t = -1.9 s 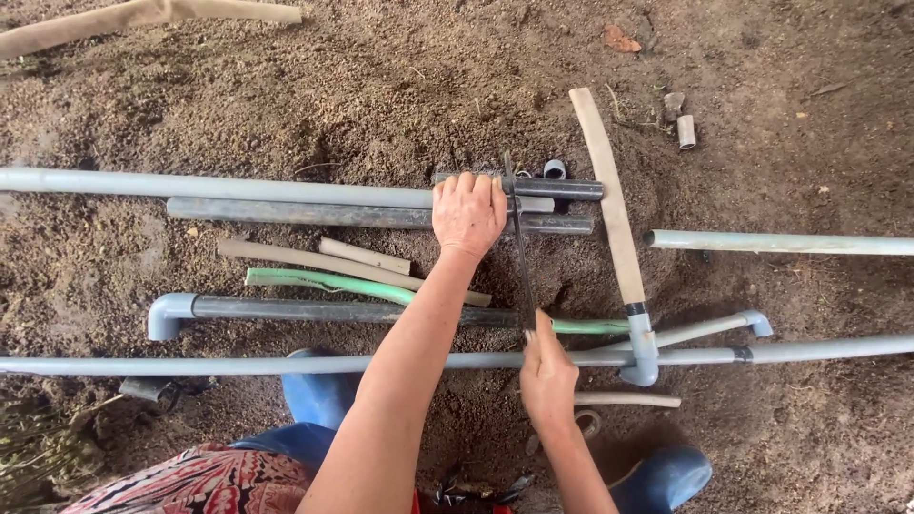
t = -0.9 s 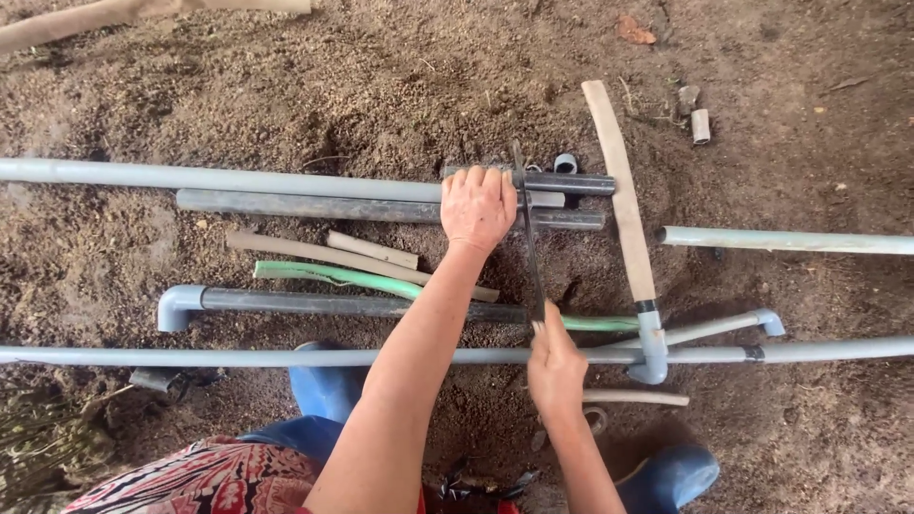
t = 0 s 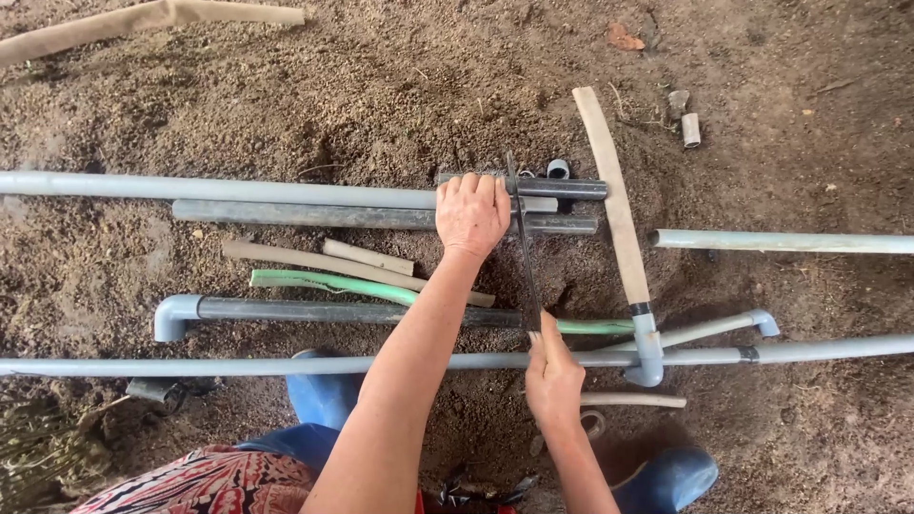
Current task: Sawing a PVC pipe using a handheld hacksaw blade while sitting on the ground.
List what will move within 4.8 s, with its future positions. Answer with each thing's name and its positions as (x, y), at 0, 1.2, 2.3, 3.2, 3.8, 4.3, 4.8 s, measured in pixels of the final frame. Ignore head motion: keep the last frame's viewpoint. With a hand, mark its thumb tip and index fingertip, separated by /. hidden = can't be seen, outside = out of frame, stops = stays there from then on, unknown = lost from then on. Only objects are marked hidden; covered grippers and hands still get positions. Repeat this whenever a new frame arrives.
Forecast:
hacksaw blade: (523, 250) (517, 209) (519, 232) (517, 213) (520, 238) stops
right hand: (542, 339)/(535, 309) (530, 290)/(530, 263) (541, 321)/(533, 293) (537, 296)/(526, 271) (537, 328)/(540, 300) stops

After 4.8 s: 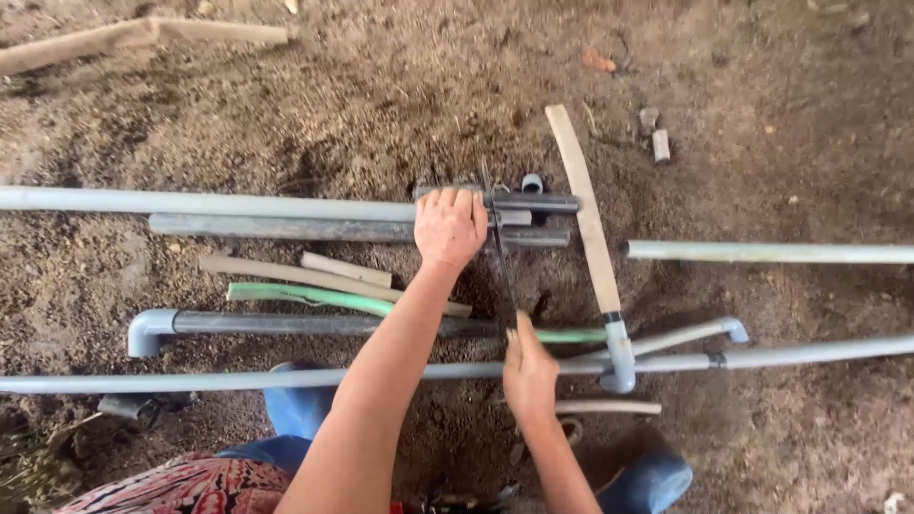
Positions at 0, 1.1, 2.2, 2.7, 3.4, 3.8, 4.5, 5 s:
hacksaw blade: (500, 253) (496, 237) (508, 271) (508, 269) (555, 252) (615, 275) (520, 305) (516, 306)
short dark PVC pipe piece: (481, 200) (480, 198) (486, 227) (490, 251) (530, 278) (507, 248) (478, 231) (475, 230)
left hand: (477, 195)/(467, 206) (471, 188)/(465, 196) (458, 205)/(468, 216) (463, 234)/(470, 245) (558, 262)/(540, 256) (488, 229)/(503, 240) (455, 207)/(472, 222) (454, 203)/(466, 227)
right hand: (517, 339)/(522, 309) (507, 328)/(515, 298) (522, 389)/(533, 352) (524, 378)/(538, 343) (566, 377)/(576, 339) (618, 453)/(654, 418) (556, 456)/(568, 423) (553, 456)/(567, 426)

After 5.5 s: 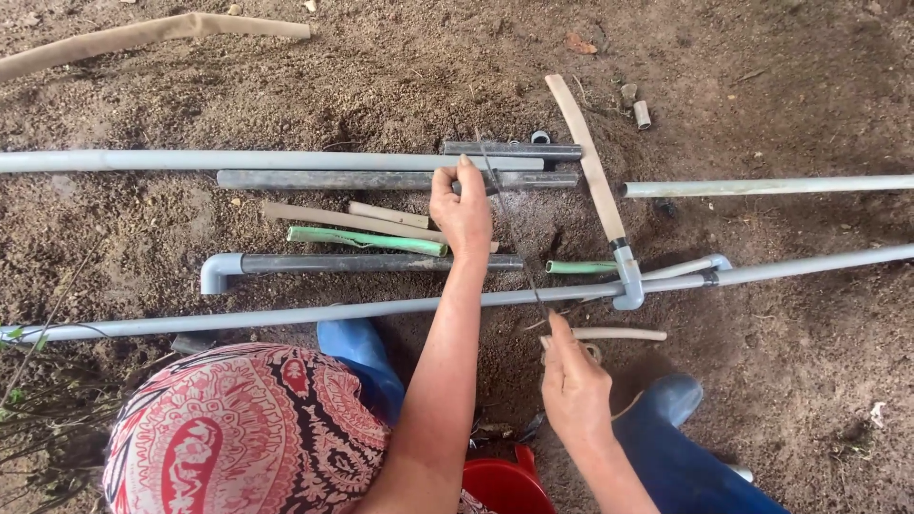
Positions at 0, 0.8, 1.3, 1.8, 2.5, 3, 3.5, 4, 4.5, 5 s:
hacksaw blade: (513, 228) (515, 216) (504, 230) (512, 221) (512, 212) (525, 203) (541, 190) (558, 190) (575, 180) (558, 182)
short dark PVC pipe piece: (483, 183) (502, 207) (477, 192) (491, 192) (494, 199) (511, 202) (534, 213) (552, 222) (558, 215) (548, 217)
left hand: (465, 161)/(474, 176) (483, 188)/(493, 199) (461, 174)/(469, 186) (471, 175)/(484, 187) (475, 179)/(487, 191) (488, 181)/(502, 195) (514, 189)/(521, 207) (543, 196)/(549, 205) (548, 188)/(555, 213) (533, 188)/(549, 206)
right hand: (552, 346)/(556, 311) (546, 321)/(547, 294) (538, 343)/(542, 308) (547, 315)/(545, 286) (545, 312)/(544, 279) (548, 306)/(546, 278) (559, 294)/(564, 267) (551, 281)/(546, 281) (577, 275)/(574, 261) (572, 276)/(569, 255)

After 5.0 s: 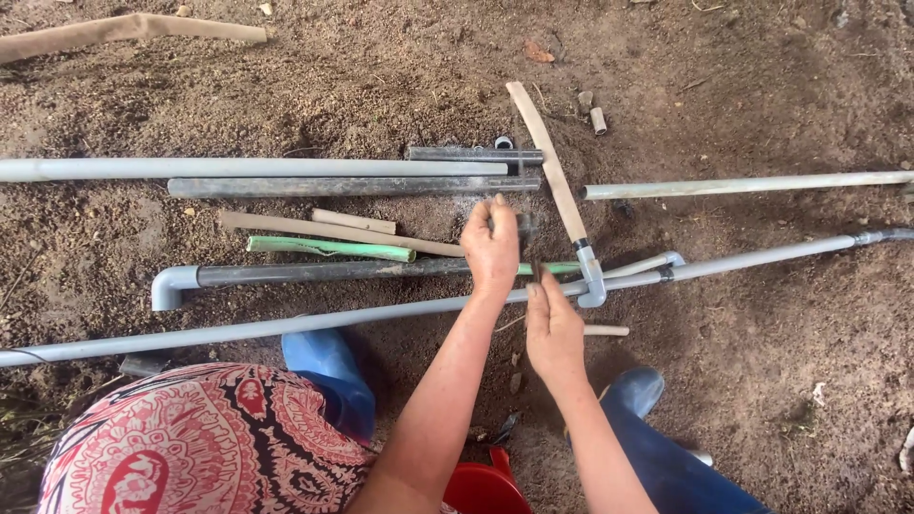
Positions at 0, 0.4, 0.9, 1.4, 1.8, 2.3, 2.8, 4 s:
hacksaw blade: (526, 191) (514, 204) (498, 225) (481, 224) (490, 214) (471, 231) (466, 235) (508, 202)
short dark PVC pipe piece: (517, 226) (503, 221) (489, 213) (464, 204) (479, 217) (453, 208) (445, 206) (497, 220)
left hand: (501, 197)/(517, 215) (487, 192)/(499, 214) (476, 184)/(492, 205) (440, 185)/(456, 207) (467, 193)/(476, 211) (434, 186)/(443, 208) (428, 186)/(443, 206) (477, 199)/(490, 211)
right hand: (542, 285)/(538, 263) (527, 299)/(526, 275) (516, 314)/(513, 293) (500, 331)/(508, 301) (504, 314)/(513, 273) (501, 339)/(505, 292) (501, 346)/(504, 296) (522, 301)/(524, 260)

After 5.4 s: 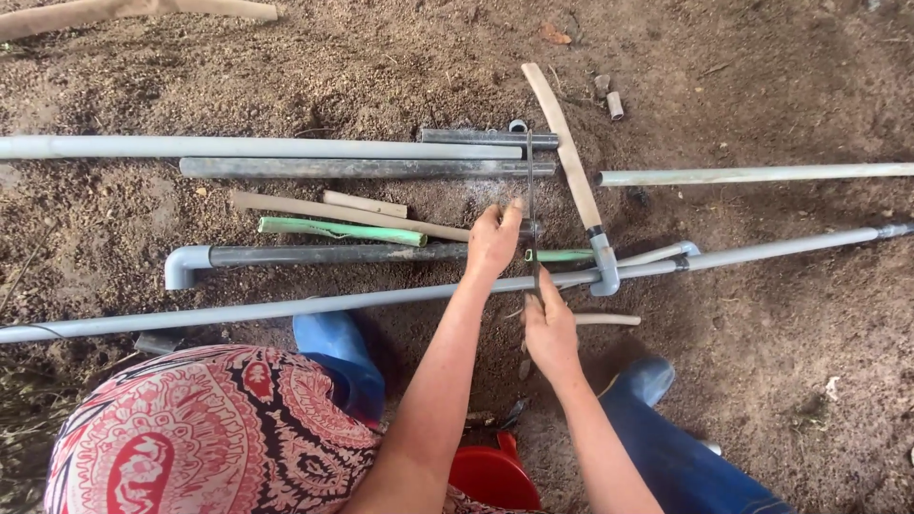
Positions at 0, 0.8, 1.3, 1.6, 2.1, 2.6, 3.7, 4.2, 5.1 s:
hacksaw blade: (531, 207) (537, 242) (652, 275) (568, 245) (542, 239) (533, 201) (528, 236) (525, 226) (523, 228)
short dark PVC pipe piece: (521, 228) (511, 251) (638, 228) (558, 236) (532, 242) (524, 208) (512, 214) stops
left hand: (517, 202)/(511, 220) (542, 251)/(521, 246) (623, 245)/(605, 206) (562, 252)/(545, 226) (537, 250)/(532, 229) (521, 203)/(513, 205) (512, 208)/(501, 219) stops
right hand: (534, 299)/(536, 267) (546, 335)/(547, 299) (611, 388)/(608, 352) (566, 355)/(552, 334) (556, 310)/(555, 293) (557, 270)/(555, 253) (554, 308)/(549, 288) (551, 291)/(548, 276) (547, 288)/(546, 272)

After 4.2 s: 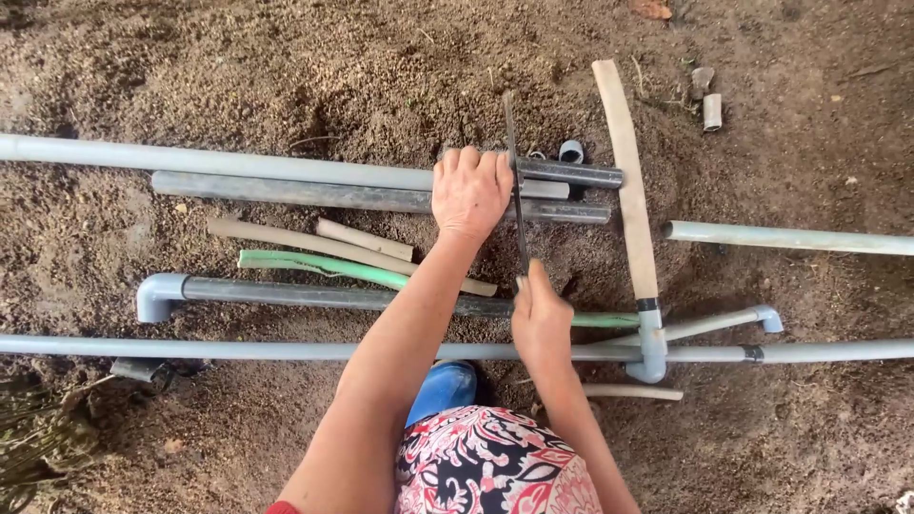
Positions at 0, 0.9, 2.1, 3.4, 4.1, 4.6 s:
hacksaw blade: (516, 186) (513, 187) (513, 216) (514, 208) (509, 200) (511, 223)
right hand: (529, 281)/(533, 257) (525, 276)/(533, 252) (528, 312)/(533, 285) (527, 303)/(533, 278) (518, 292)/(527, 266) (522, 315)/(530, 290)

